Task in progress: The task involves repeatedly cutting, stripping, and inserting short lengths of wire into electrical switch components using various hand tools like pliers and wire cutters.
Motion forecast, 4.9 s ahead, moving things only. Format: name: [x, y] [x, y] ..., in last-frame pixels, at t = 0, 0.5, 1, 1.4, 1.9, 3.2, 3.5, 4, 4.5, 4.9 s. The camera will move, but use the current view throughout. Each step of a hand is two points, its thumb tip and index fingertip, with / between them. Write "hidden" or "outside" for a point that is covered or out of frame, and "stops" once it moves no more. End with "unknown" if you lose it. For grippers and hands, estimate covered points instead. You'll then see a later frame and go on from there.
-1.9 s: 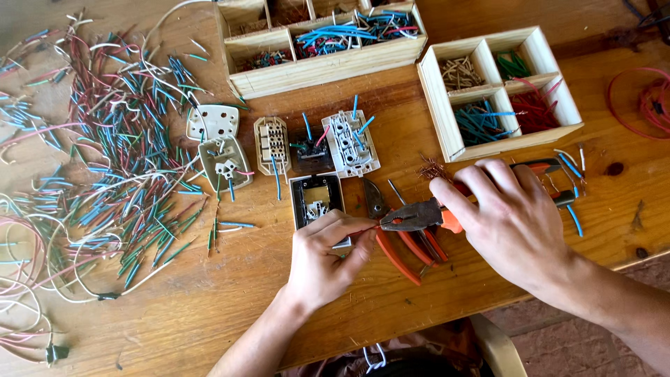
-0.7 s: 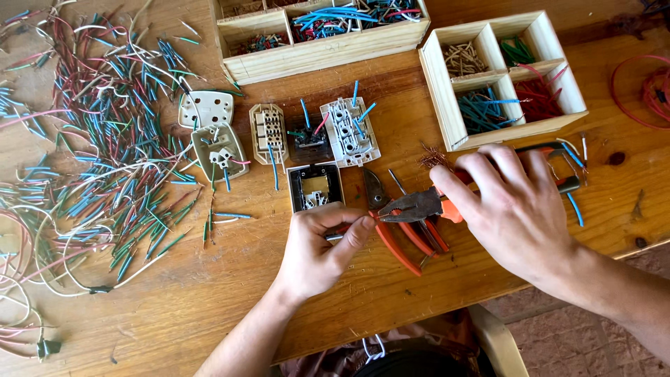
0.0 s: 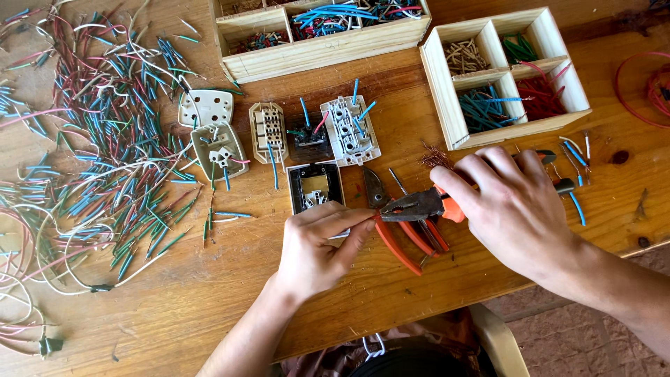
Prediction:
left hand: [371, 224]/[375, 216] [368, 218]/[371, 229] [365, 218]/[369, 219] [368, 223]/[373, 215] [360, 218]/[365, 242] [366, 226]/[367, 237] [365, 227]/[367, 244] [369, 227]/[370, 220] [366, 228]/[366, 244] [364, 228]/[367, 243]
right hand: [477, 191]/[442, 175] [468, 193]/[432, 171] [461, 188]/[434, 169] [483, 185]/[440, 170] [474, 173]/[430, 152] [437, 184]/[438, 162] [440, 165]/[430, 158] [447, 179]/[438, 159] [450, 158]/[434, 153] [451, 157]/[433, 154]

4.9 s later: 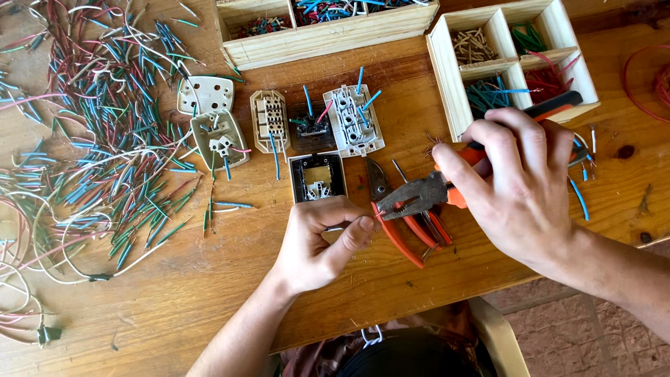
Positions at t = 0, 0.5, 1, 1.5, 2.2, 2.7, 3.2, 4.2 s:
short red wire piece: [375, 216] [374, 215] [376, 210] [358, 214] [369, 221] [369, 217] [365, 218] [376, 213]
left hand: [370, 220]/[372, 236] [373, 221]/[379, 222] [372, 216]/[374, 207] [366, 216]/[369, 214] [368, 224]/[368, 237] [373, 221]/[376, 215] [371, 221]/[375, 220] [376, 219]/[373, 208]
right hand: [460, 149]/[442, 146] [456, 151]/[443, 151] [472, 153]/[449, 149] [470, 139]/[454, 139] [450, 154]/[434, 156] [470, 150]/[447, 149] [456, 152]/[438, 152] [465, 149]/[443, 153]

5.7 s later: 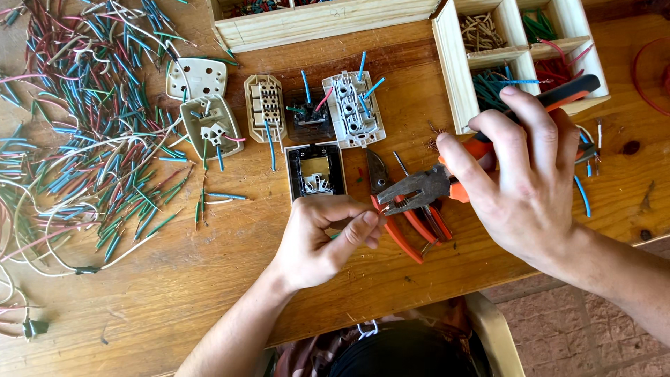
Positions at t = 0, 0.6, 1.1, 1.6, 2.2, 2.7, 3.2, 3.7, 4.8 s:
left hand: [376, 217]/[379, 235] [373, 214]/[375, 202] [378, 215]/[381, 207] [378, 214]/[382, 221] [373, 209]/[377, 220] [375, 211]/[382, 208] [373, 207]/[379, 218] [375, 215]/[375, 195] [376, 218]/[380, 203]
right hand: [455, 141]/[443, 137] [479, 138]/[452, 142] [483, 141]/[457, 143] [485, 142]/[459, 146] [485, 140]/[459, 140] [470, 140]/[451, 140] [474, 146]/[455, 140] [477, 145]/[457, 144] [467, 158]/[458, 148]

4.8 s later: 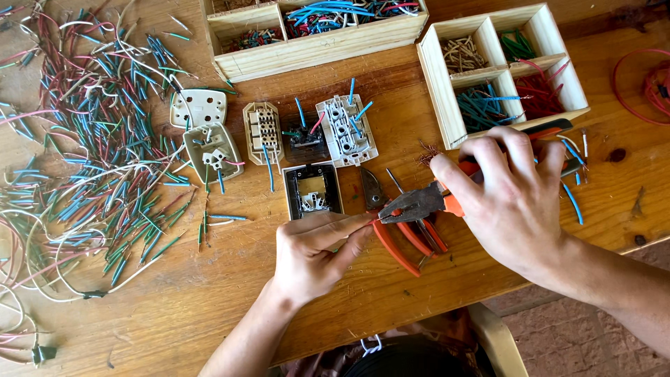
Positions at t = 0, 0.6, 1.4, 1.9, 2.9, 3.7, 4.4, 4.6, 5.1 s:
orange and black combination pliers: [454, 190] [459, 188] [448, 188] [451, 187] [459, 194] [461, 195] [467, 197] [488, 201] [469, 212]
short red wire piece: [373, 221] [370, 220] [359, 225] [368, 219] [373, 224] [379, 222] [380, 221] [378, 219] [391, 228]
left hand: [368, 233]/[371, 219] [366, 231]/[368, 223] [364, 228]/[365, 222] [368, 228]/[375, 222] [372, 232]/[375, 226] [371, 230]/[376, 216] [371, 231]/[373, 221] [373, 226]/[379, 233] [380, 229]/[388, 239]
right hand: [453, 173]/[443, 164] [464, 167]/[447, 160] [447, 174]/[436, 160] [459, 169]/[437, 161] [464, 176]/[447, 163] [469, 183]/[448, 167] [492, 192]/[456, 169] [501, 209]/[491, 179] [454, 228]/[469, 195]

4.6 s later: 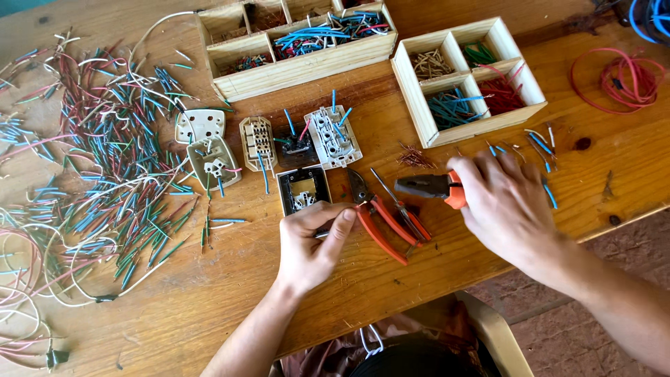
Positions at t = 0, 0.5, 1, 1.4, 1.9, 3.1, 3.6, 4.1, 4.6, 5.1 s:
orange and black combination pliers: [461, 190] [445, 202] [466, 201] stops
short red wire piece: [358, 207] [370, 215] [375, 221] [376, 220] [374, 218] [368, 219] [363, 216] [363, 212] [360, 205] [336, 217]
left hand: [353, 213]/[360, 221] [360, 217]/[369, 225] [368, 220]/[375, 229] [366, 221]/[378, 220] [364, 222]/[373, 216] [364, 222]/[367, 218] [359, 221]/[360, 217] [358, 217]/[362, 210] [347, 212]/[345, 210] [337, 225]/[337, 218]
right hand: [475, 198]/[461, 170] [436, 220]/[447, 189] [382, 219]/[378, 219] [385, 213]/[377, 215] [385, 207]/[375, 213] [377, 213]/[368, 217] [374, 211]/[373, 204] [373, 205]/[368, 207] [373, 202]/[377, 200] [342, 213]/[342, 211]

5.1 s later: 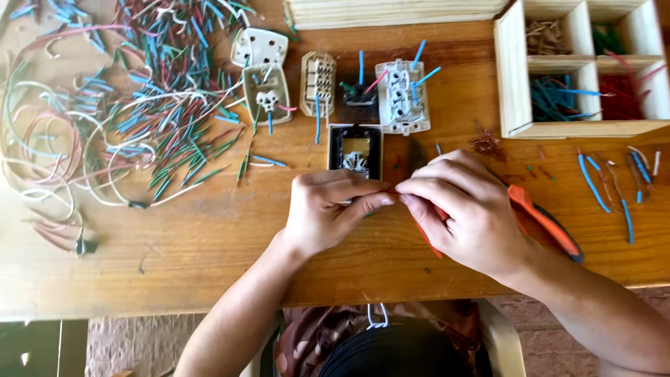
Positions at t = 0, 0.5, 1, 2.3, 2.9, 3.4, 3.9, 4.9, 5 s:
short red wire piece: [392, 192] [354, 213] [365, 210] stops
left hand: [390, 201]/[391, 192] [343, 228]/[339, 218] [346, 220]/[345, 215] [270, 194]/[265, 188] [253, 191]/[248, 188] [242, 194]/[238, 195] [225, 172]/[179, 147] [190, 178]/[172, 163] [190, 176]/[174, 163]
right hand: [403, 190]/[403, 188] [375, 208]/[371, 209] [401, 205]/[392, 206] [320, 209]/[331, 203] [291, 159]/[299, 166] [292, 165]/[299, 168] [274, 175]/[280, 174] [195, 116]/[198, 125] [202, 119]/[204, 126]

